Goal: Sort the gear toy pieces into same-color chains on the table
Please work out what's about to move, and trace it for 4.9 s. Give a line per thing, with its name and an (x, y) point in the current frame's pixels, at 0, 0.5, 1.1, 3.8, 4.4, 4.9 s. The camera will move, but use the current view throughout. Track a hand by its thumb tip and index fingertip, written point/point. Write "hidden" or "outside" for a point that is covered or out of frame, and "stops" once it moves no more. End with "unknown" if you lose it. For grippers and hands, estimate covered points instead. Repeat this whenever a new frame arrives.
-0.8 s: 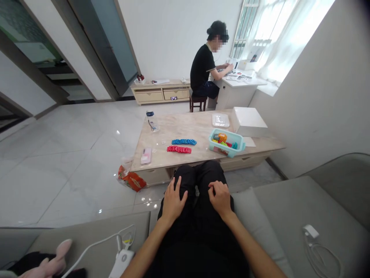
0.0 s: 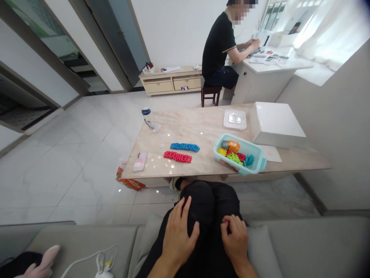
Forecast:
stack of teal gear pieces: (249, 161) (249, 161) (249, 161) hidden (251, 146) (254, 151)
left hand: (193, 221)/(190, 198) (187, 225)/(185, 204) (183, 223)/(182, 204) (178, 230)/(182, 206) (173, 227)/(176, 207) (175, 228)/(178, 208)
right hand: (227, 221)/(224, 225) (227, 222)/(224, 225) (216, 228)/(211, 228) (244, 156)/(247, 156) (251, 147)/(259, 143) (255, 149)/(259, 149)

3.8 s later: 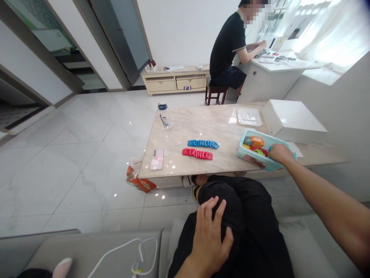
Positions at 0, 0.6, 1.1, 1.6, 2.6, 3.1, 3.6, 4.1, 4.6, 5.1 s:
stack of teal gear pieces: hidden (281, 140) (288, 143) (221, 199) (202, 249) (211, 249) (214, 254) (214, 255) outside outside
left hand: (223, 228)/(226, 201) (217, 225)/(219, 202) (220, 226)/(222, 203) (219, 231)/(199, 194) (208, 241)/(208, 224) (209, 254)/(216, 225) (218, 266)/(221, 236) (219, 273)/(221, 234) (214, 276)/(219, 254) outside
right hand: (268, 150)/(271, 150) (279, 140)/(285, 137) (285, 142)/(289, 142) (226, 189)/(219, 188) (211, 229)/(198, 225) (203, 248)/(194, 229) (204, 251)/(195, 238) (203, 259)/(194, 231) outside/(191, 250) outside

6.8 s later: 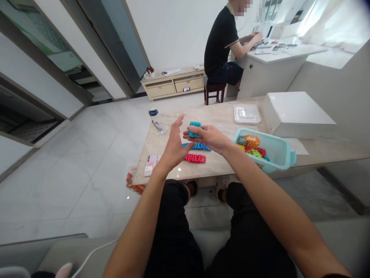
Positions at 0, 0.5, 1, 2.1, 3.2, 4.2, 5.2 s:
stack of teal gear pieces: (195, 129) (204, 135) (200, 139) (176, 140) (173, 162) (170, 163) (170, 163)
single teal gear piece: hidden hidden hidden (201, 142) (208, 158) (203, 158) (198, 149)
left hand: (198, 143)/(187, 119) (192, 130)/(198, 139) (198, 136)/(201, 141) (174, 134)/(175, 138) (173, 166)/(173, 157) (187, 160)/(188, 152) (186, 151)/(184, 151)
right hand: (190, 128)/(188, 132) (198, 139)/(201, 131) (193, 147)/(194, 135) (198, 147)/(199, 139) (206, 165)/(206, 157) (197, 164)/(202, 155) (192, 156)/(193, 143)

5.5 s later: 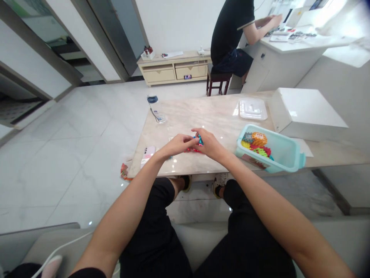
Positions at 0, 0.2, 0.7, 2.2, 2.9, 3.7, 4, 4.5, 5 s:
stack of teal gear pieces: (167, 156) (167, 156) hidden (170, 150) (175, 144) (197, 151) (203, 154) (191, 159) (196, 156)
single teal gear piece: (200, 141) (196, 139) (196, 148) (202, 154) (188, 160) (188, 160) (188, 160) (188, 160) hidden
left hand: (200, 140)/(197, 148) (198, 136)/(195, 145) (197, 147)/(192, 152) (168, 156)/(169, 150) (176, 151)/(177, 141) (191, 150)/(194, 137) (177, 136)/(180, 131) (171, 138)/(173, 135) (182, 138)/(181, 135)
right hand: (192, 144)/(191, 132) (189, 143)/(187, 132) (193, 153)/(193, 147) (199, 160)/(200, 152) (180, 152)/(183, 153) unknown

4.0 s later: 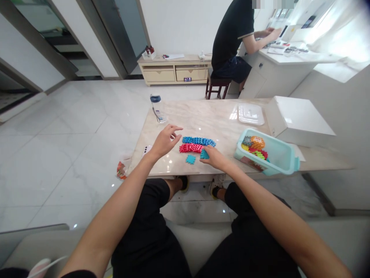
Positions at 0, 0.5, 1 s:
stack of teal gear pieces: (205, 154) (192, 159) (198, 157)
left hand: (182, 136)/(184, 131) (175, 138)/(177, 135) (187, 138)/(185, 135)
right hand: (201, 160)/(202, 153) (192, 165)/(191, 157) (203, 151)/(205, 148)

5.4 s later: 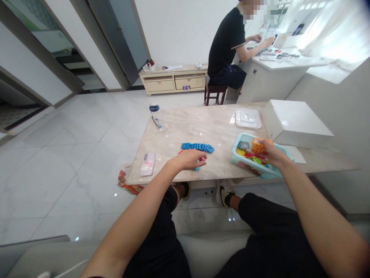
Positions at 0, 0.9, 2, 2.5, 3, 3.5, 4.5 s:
stack of orange gear pieces: (260, 147) (222, 138) (189, 135) (197, 133) (194, 134) (194, 134) (196, 130)
left hand: (207, 164)/(206, 162) (210, 129)/(209, 128) (184, 126)/(189, 129) (190, 126)/(192, 129) (190, 126)/(191, 130) (194, 126)/(191, 130) (199, 129)/(196, 127)
right hand: (259, 142)/(259, 146) (226, 134)/(218, 134) (184, 129)/(183, 131) (204, 122)/(192, 130) unknown

